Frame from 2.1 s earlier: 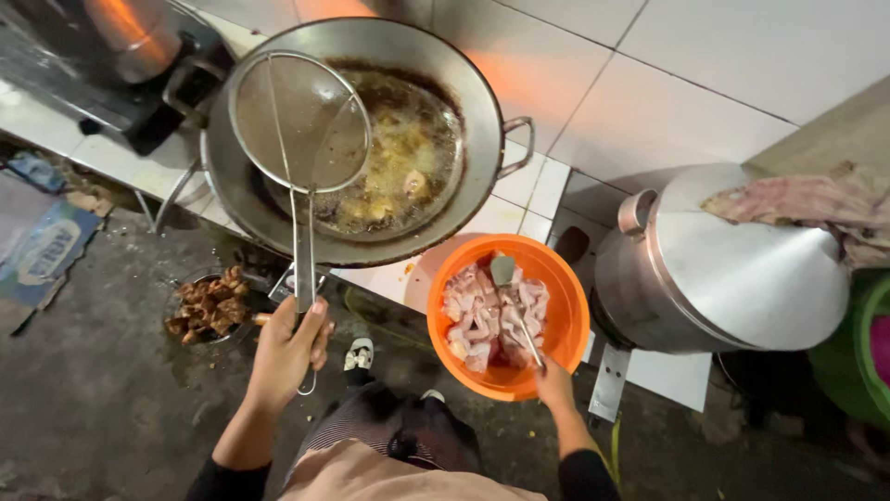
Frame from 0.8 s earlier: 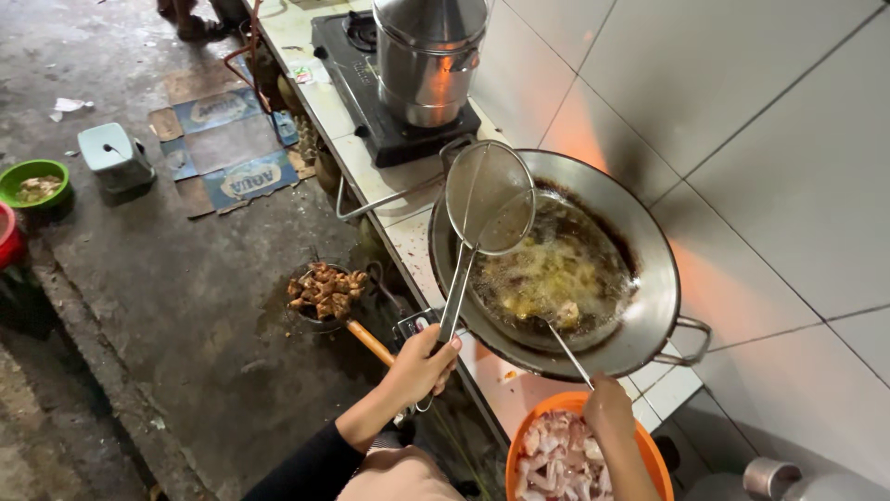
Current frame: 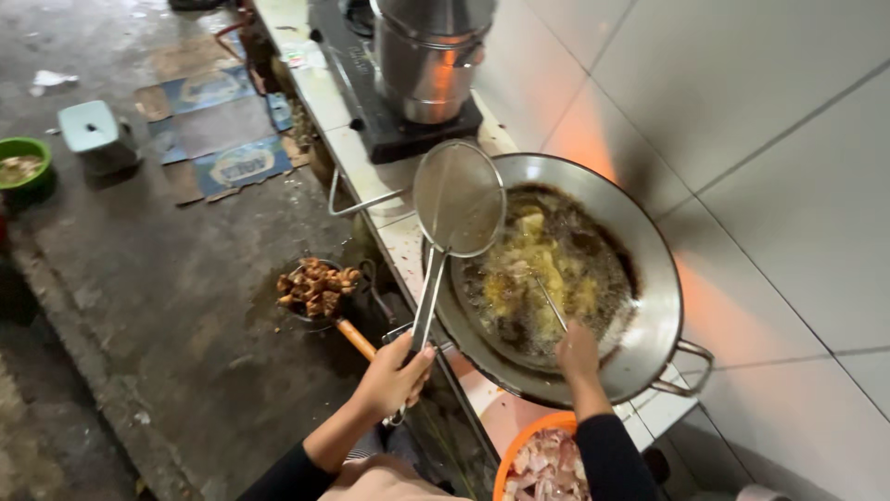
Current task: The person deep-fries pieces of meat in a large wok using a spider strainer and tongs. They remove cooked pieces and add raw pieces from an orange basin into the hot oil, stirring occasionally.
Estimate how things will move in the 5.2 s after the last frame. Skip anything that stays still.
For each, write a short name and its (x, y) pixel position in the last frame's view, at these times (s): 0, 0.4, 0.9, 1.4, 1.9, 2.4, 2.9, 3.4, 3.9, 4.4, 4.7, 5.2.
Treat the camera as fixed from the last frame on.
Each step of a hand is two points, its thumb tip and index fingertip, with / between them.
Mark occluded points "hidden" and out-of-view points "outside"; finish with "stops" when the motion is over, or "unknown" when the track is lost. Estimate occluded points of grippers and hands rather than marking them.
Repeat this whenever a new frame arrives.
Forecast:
wire mesh spider strainer: (458, 205) (474, 206) (493, 207) (495, 198) (491, 186) (539, 190) (589, 216) (599, 220) (595, 214) (589, 206) (584, 192) (558, 165)
long-handled metal spatula: (545, 296) (557, 306) (572, 314) (622, 316) (567, 307) (556, 304) (585, 333) (625, 348) (554, 346) (573, 352) (595, 309) (610, 275)
left hand: (431, 350)/(426, 359) (436, 351)/(431, 362) (442, 345)/(435, 356) (430, 322)/(429, 331) (420, 298)/(421, 304) (451, 280)/(451, 288) (486, 289)/(480, 298) (492, 291)/(487, 299) (490, 288)/(486, 296) (487, 283)/(483, 290) (484, 273)/(480, 280) (460, 255)/(459, 263)
right hand: (568, 331)/(568, 330) (572, 338)/(570, 336) (593, 362)/(595, 354) (609, 352)/(615, 352) (556, 332)/(561, 334) (543, 337)/(540, 336) (568, 391)/(565, 376) (587, 383)/(579, 386) (537, 385)/(536, 382) (554, 392)/(553, 388) (567, 364)/(569, 357) (584, 314)/(592, 307)

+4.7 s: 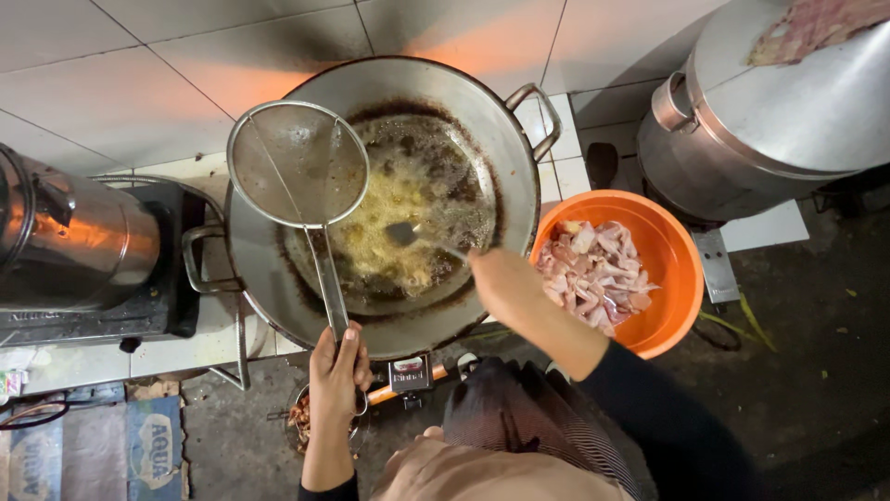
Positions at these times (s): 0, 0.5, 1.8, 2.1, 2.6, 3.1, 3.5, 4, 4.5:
wire mesh spider strainer: (299, 170) (251, 186) (286, 166) (330, 161) (401, 173) (364, 218) (364, 256) (347, 250) (343, 245)
long-handled metal spatula: (435, 244) (415, 176) (437, 209) (473, 220) (608, 281) (596, 278) stops
raw chicken piece: hidden hidden hidden hidden hidden (627, 291) (620, 271) (640, 261) (489, 224)
left hand: (351, 330)/(359, 332) (320, 350)/(330, 350) (338, 332)/(347, 336) (366, 333)/(374, 338) (431, 347)/(438, 350) (436, 425)/(437, 419) (446, 446)/(444, 441) (438, 441)/(445, 433) (423, 433)/(433, 419)
right hand: (486, 271)/(481, 261) (447, 209)/(445, 193) (491, 266)/(483, 247) (516, 293)/(514, 284) (595, 339)/(598, 332) (607, 318)/(612, 304) (606, 290)/(611, 271) (643, 271)/(649, 264) (498, 232)/(483, 220)

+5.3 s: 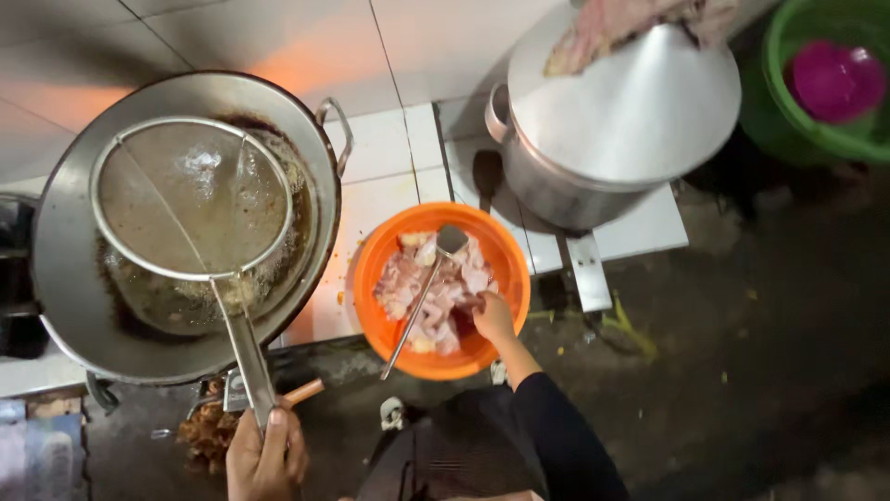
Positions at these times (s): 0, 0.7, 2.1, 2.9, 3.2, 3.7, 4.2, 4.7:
wire mesh spider strainer: (193, 205) (181, 236) (131, 254) (110, 266) (182, 238) (193, 248) (201, 262) (169, 260)
raw chicken piece: (474, 278) (472, 273) (425, 254) (266, 200) hidden hidden hidden hidden
left hand: (277, 411)/(288, 405) (324, 414)/(331, 409) (288, 416)/(299, 410) (264, 434)/(274, 422) (293, 412)/(303, 405) (319, 434)/(325, 425) (325, 439)/(330, 433) (310, 429)/(317, 421)
right hand: (473, 300)/(475, 290) (463, 288)/(468, 284) (444, 263)/(445, 256) (347, 199)/(342, 192) (464, 256)/(469, 252) (464, 258)/(466, 259) (463, 258)/(474, 257) (471, 258)/(490, 254)

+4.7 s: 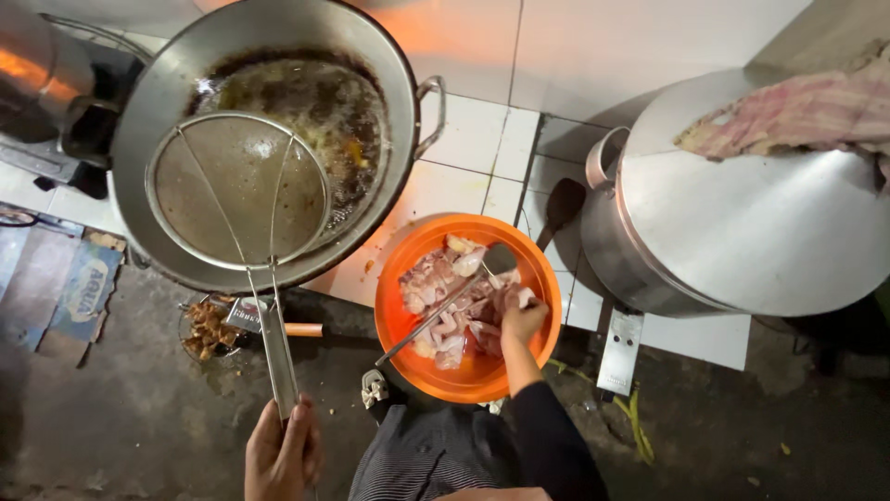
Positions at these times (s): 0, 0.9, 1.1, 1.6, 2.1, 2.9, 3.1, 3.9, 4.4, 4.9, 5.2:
wire mesh spider strainer: (239, 196) (183, 218) (187, 229) (217, 204) (256, 199) (141, 207) (103, 194) (149, 215) (175, 202) (190, 223) (187, 217)
raw chicken piece: (517, 298) (401, 190) (388, 160) (347, 147) hidden hidden hidden hidden hidden hidden hidden
raw chicken piece: hidden hidden hidden hidden (463, 349) (486, 346) (495, 345) (384, 136) hidden hidden hidden
left hand: (301, 409)/(311, 402) (258, 407)/(272, 405) (257, 411)/(267, 404) (265, 401)/(277, 399) (298, 410)/(308, 407) (233, 405)/(246, 402) (215, 392)/(227, 389) (227, 402)/(238, 397) (241, 393)/(253, 390) (247, 414)/(252, 406) (243, 408)/(248, 400)
right hand: (514, 291)/(533, 295) (408, 184)/(414, 162) (390, 154)/(390, 133) (489, 231)/(492, 231) (451, 349)/(462, 329) (472, 356)/(477, 348) (488, 356)/(496, 347) (401, 127)/(396, 106) (482, 265)/(485, 255) (451, 260)/(465, 244) (451, 259)/(463, 247)

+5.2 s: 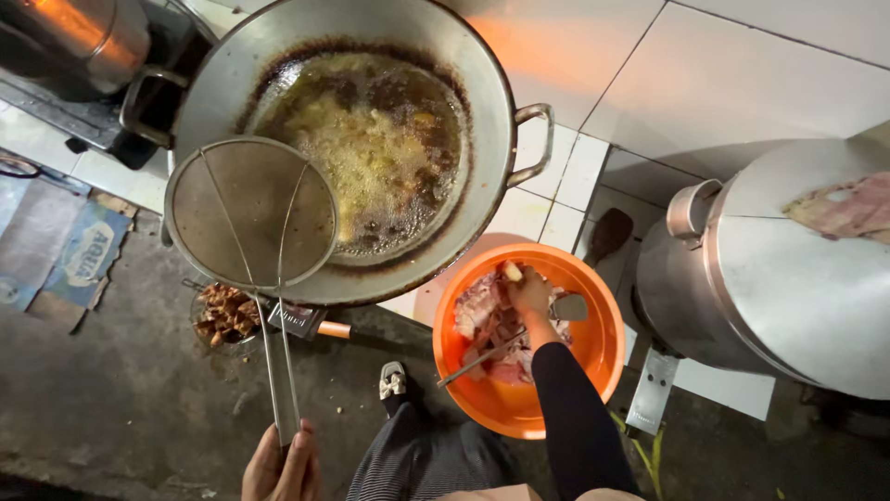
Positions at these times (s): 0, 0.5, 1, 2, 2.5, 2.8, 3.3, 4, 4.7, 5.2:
wire mesh spider strainer: (253, 217) (272, 211) (226, 221) (326, 189) (421, 213) (382, 217) (366, 285) (330, 247) (388, 124) (331, 147)
yellowish raw chicken piece: (513, 273) (534, 272) (533, 250) hidden hidden hidden hidden hidden hidden hidden
left hand: (305, 435)/(308, 425) (316, 424)/(322, 414) (302, 428)/(310, 421) (408, 371)/(428, 375) (498, 336)/(513, 333) (407, 351)/(439, 334) (297, 410)/(341, 393) (254, 456)/(297, 430) (243, 476)/(284, 446) (255, 476)/(288, 450)
right hand: (507, 277)/(519, 265) (524, 273)/(523, 266) (522, 255)/(531, 243) (436, 415)/(422, 399) (505, 358)/(498, 346) (542, 323)/(527, 292) (496, 354)/(480, 321) (425, 274)/(416, 258) (500, 191)/(493, 170) (414, 192)/(404, 175)

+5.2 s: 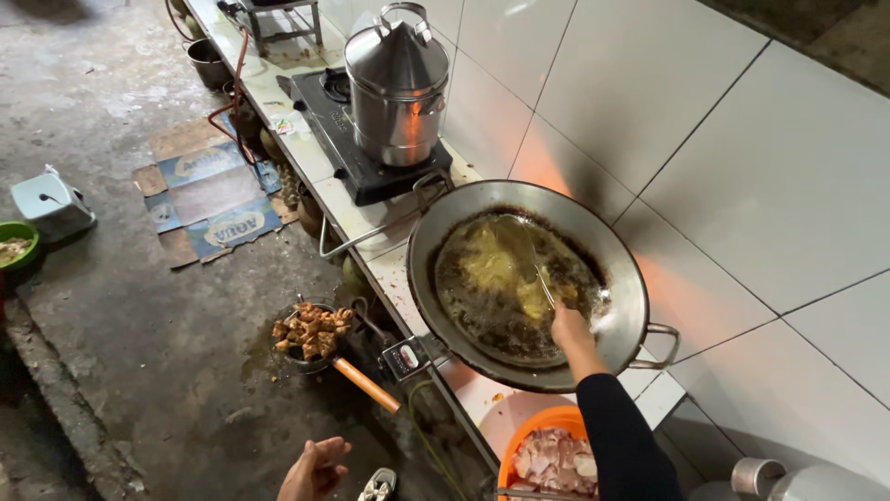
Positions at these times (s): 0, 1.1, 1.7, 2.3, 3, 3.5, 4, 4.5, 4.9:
wire mesh spider strainer: (526, 253) (550, 284) (538, 248) (582, 265) (509, 281) (548, 286) (517, 276) (521, 281) (521, 284)
left hand: (313, 434)/(341, 435) (345, 420)/(373, 424) (323, 423)/(349, 427) (348, 434)/(375, 438) (512, 421)/(513, 429) (505, 415)/(508, 420) (465, 418)/(472, 423) (479, 418)/(488, 421) (492, 416)/(495, 424)
right hand: (561, 309)/(555, 297) (621, 380)/(611, 354) (585, 333)/(584, 325) (618, 362)/(617, 339) (534, 409)/(508, 442) (547, 478)/(531, 474) (544, 445)/(565, 421) (553, 442)/(562, 422) (544, 435)/(558, 420)

